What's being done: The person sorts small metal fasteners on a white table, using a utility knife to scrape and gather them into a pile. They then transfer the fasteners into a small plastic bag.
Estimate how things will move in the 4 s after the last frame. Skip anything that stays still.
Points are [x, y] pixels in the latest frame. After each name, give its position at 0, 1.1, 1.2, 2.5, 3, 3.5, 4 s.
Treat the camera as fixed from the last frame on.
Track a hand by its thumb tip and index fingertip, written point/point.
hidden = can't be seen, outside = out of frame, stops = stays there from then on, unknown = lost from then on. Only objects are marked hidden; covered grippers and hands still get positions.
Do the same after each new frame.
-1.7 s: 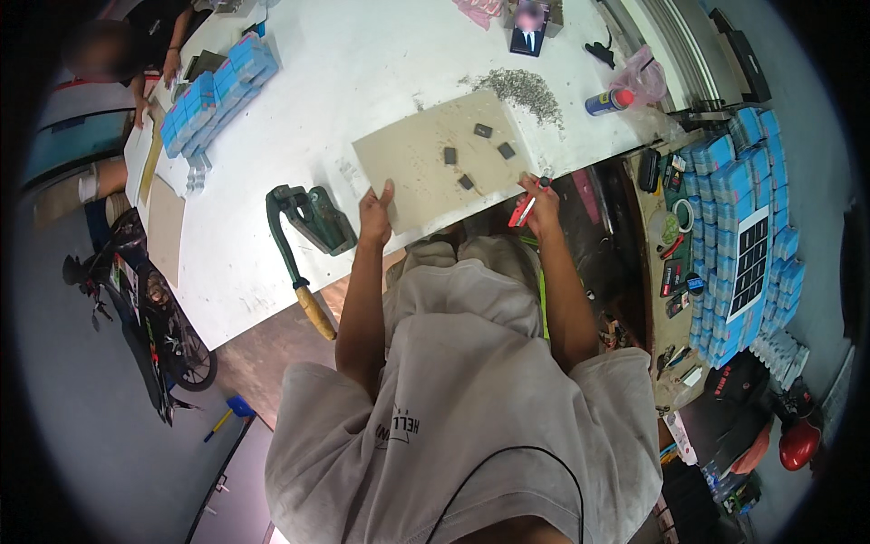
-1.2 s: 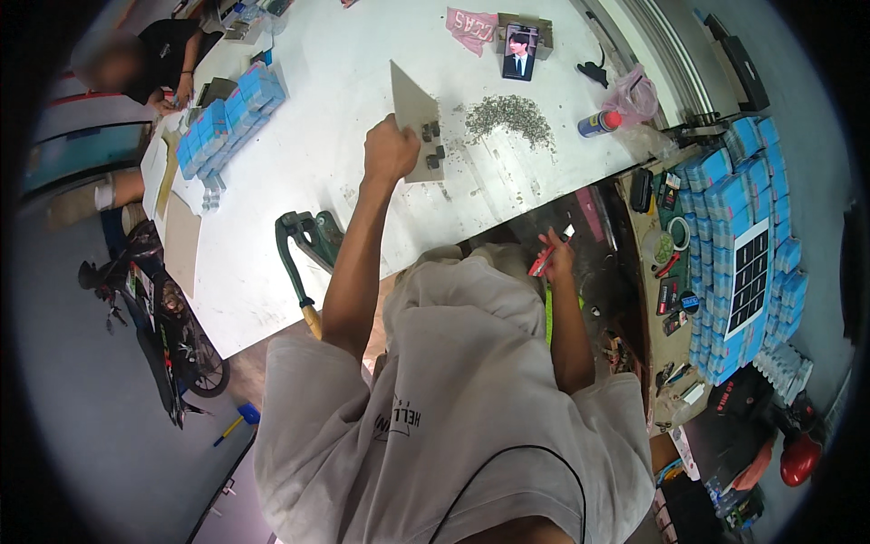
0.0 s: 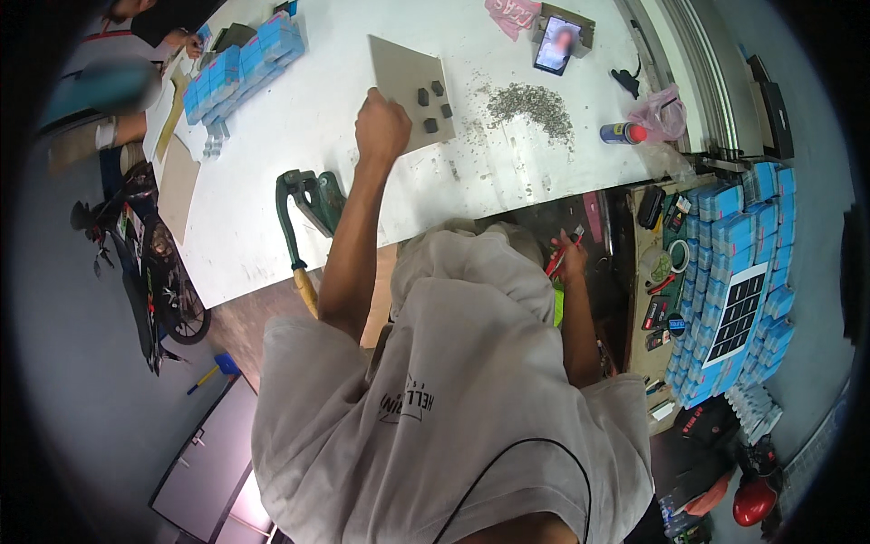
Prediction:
beige cardboard sheet: [411, 91] [365, 129] [361, 133] [365, 143] stops
red utility knife: [560, 257] [566, 244] [567, 224] [577, 177] stops
left hand: [391, 101]/[382, 101] [382, 192]/[378, 170] [392, 190]/[386, 172] [455, 174]/[437, 160] [460, 176]/[440, 160] [416, 200]/[392, 191] [412, 197]/[385, 190]
right hand: [562, 229]/[562, 234] [548, 242]/[559, 244] [556, 212]/[568, 211] [562, 203]/[572, 192] [549, 200]/[555, 187] [438, 181]/[441, 157] [437, 190]/[443, 163]

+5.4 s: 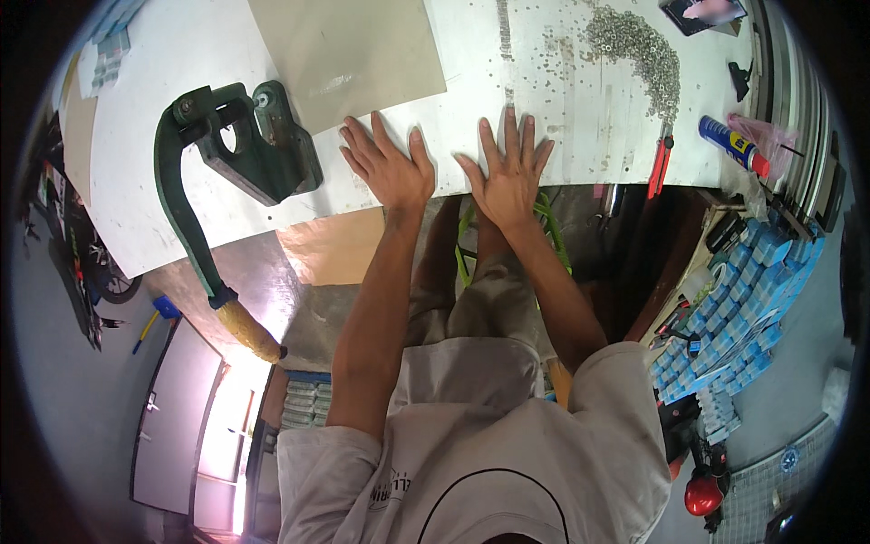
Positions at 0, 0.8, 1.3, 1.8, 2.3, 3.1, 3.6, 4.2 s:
right hand: [461, 162]/[482, 124] [542, 133]/[555, 128] [510, 151]/[515, 140] [537, 157]/[541, 153] [610, 134]/[611, 130] [590, 103]/[605, 80] [596, 107]/[612, 87] [606, 110]/[604, 93]

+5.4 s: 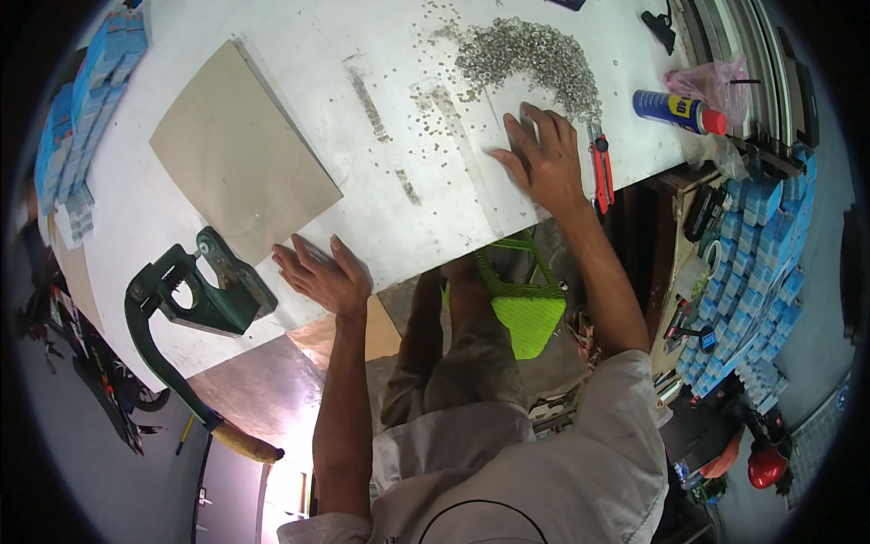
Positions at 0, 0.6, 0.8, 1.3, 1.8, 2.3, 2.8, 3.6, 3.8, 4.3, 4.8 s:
right hand: [499, 151]/[507, 116] [491, 153]/[508, 115] [497, 156]/[512, 120] [501, 151]/[512, 120] [501, 156]/[510, 123] [527, 141]/[513, 126] [517, 134]/[512, 124] [507, 166]/[515, 139] [506, 166]/[516, 131] [501, 175]/[513, 135] [509, 199]/[522, 157]

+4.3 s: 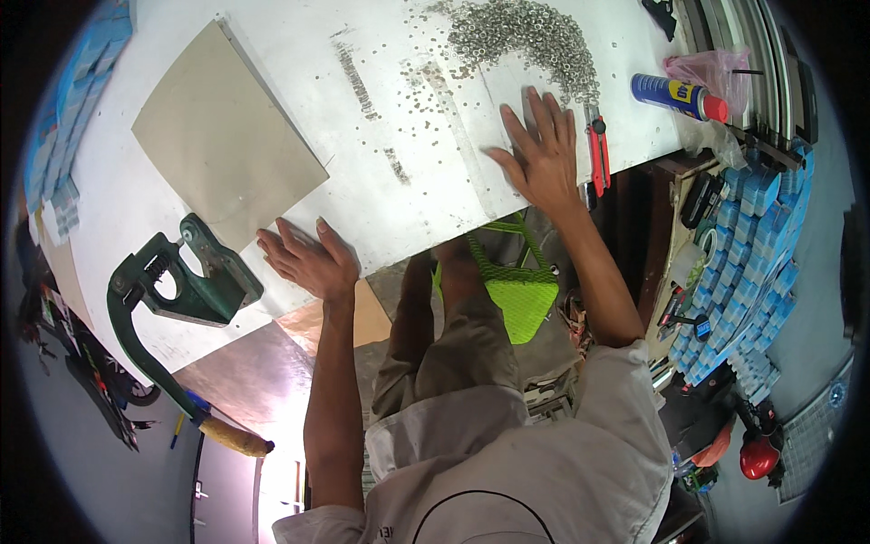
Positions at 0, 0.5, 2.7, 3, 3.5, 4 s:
right hand: [493, 155]/[506, 114] [501, 179]/[515, 136] [506, 219]/[521, 182] [523, 216]/[533, 198] [540, 204]/[538, 195] [522, 150]/[514, 131]

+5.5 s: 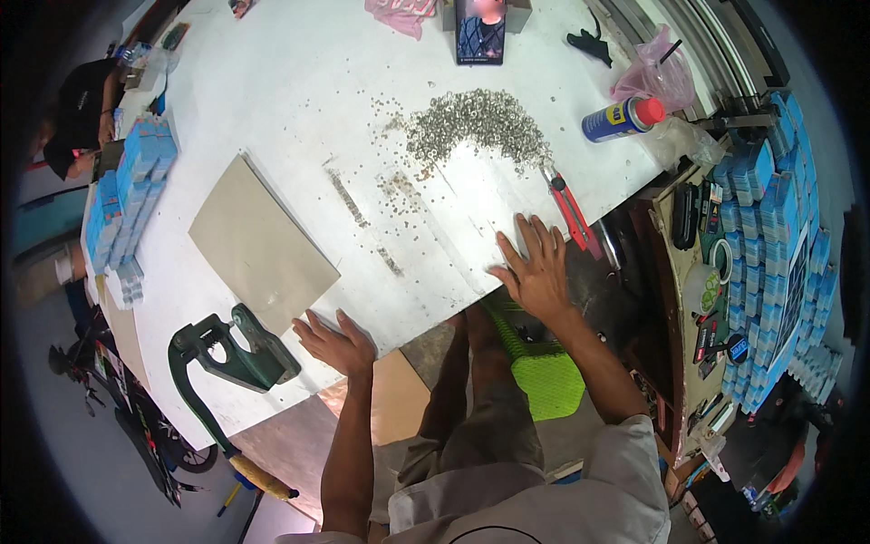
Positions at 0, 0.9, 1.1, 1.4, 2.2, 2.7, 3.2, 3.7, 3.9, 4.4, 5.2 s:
right hand: [491, 271]/[500, 233] [472, 257]/[486, 212] [482, 266]/[495, 224] [479, 257]/[493, 218] [482, 235]/[485, 214] [486, 236]/[490, 220] [484, 235]/[487, 217] [485, 235]/[487, 218] [486, 235]/[487, 219] [488, 232]/[490, 215] [482, 213]/[483, 206]

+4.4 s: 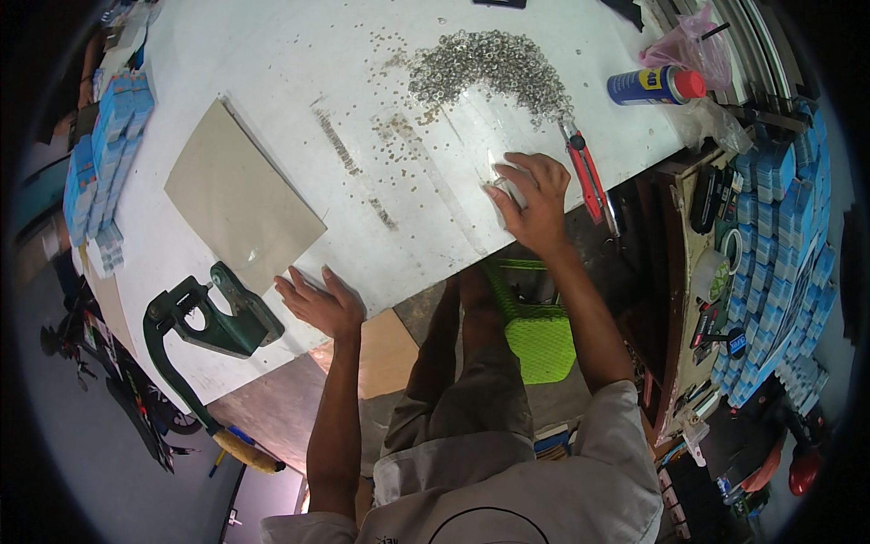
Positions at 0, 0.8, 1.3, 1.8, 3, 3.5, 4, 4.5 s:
right hand: [495, 187]/[499, 169] [490, 166]/[492, 158] [493, 167]/[494, 159] [494, 167]/[500, 154] [496, 164]/[496, 160] [524, 202]/[511, 189] [527, 216]/[515, 198] [522, 202]/[518, 187]

